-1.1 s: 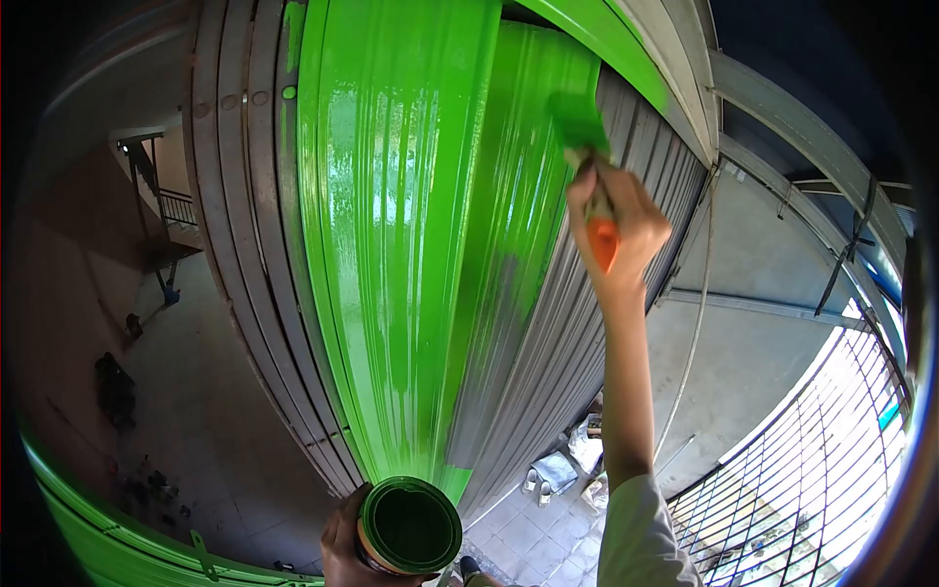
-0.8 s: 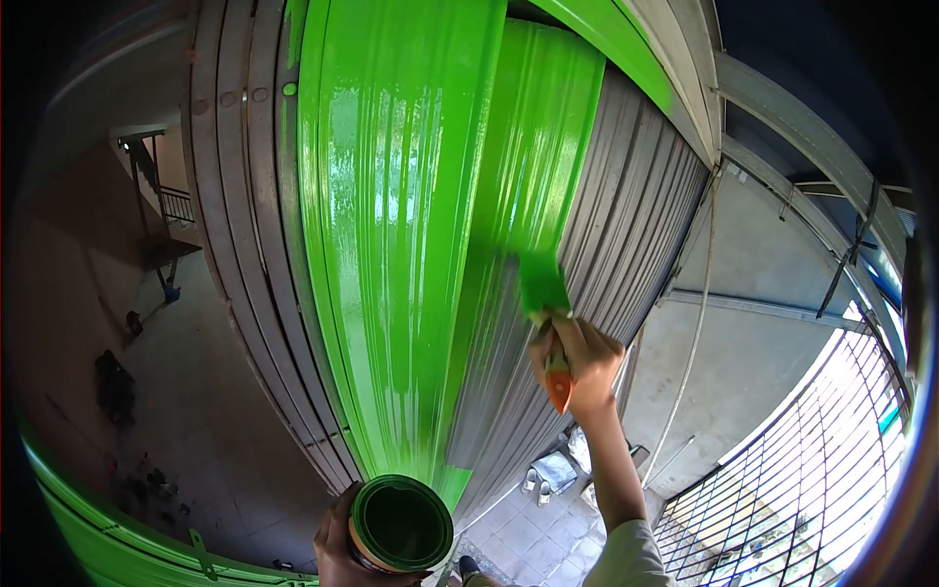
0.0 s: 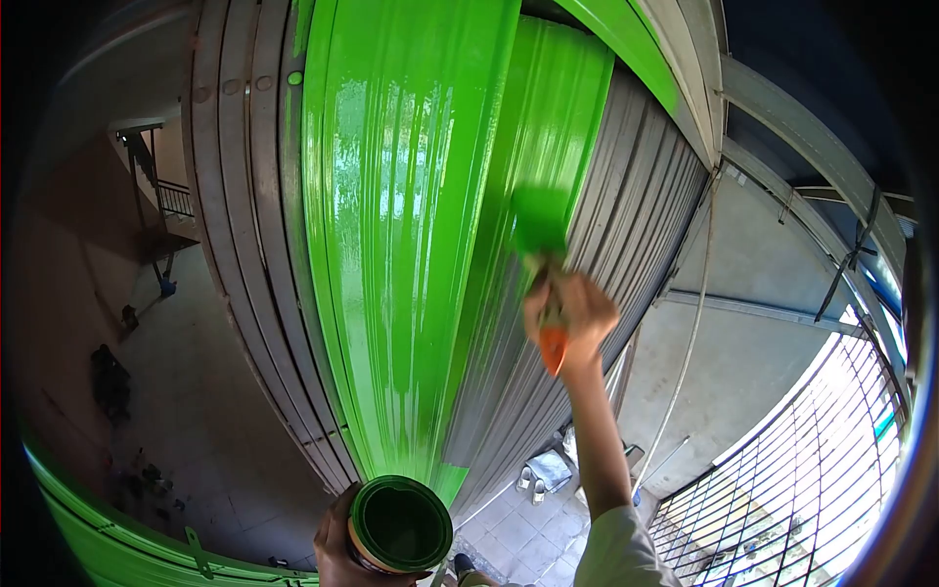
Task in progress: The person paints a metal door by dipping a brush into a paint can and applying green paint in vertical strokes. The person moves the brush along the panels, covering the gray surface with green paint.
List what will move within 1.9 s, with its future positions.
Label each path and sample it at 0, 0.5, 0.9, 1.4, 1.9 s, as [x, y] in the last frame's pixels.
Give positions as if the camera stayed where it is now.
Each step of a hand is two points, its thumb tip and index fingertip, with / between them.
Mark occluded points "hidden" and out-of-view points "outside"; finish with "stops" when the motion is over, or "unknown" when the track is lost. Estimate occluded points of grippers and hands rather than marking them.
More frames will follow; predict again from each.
paintbrush with orange handle: [546, 273] [557, 328] [519, 404] [638, 179] [507, 435]
right hand: [549, 275]/[547, 263] [556, 336]/[556, 323] [524, 401]/[519, 395] [629, 178]/[632, 193] [506, 440]/[508, 438]

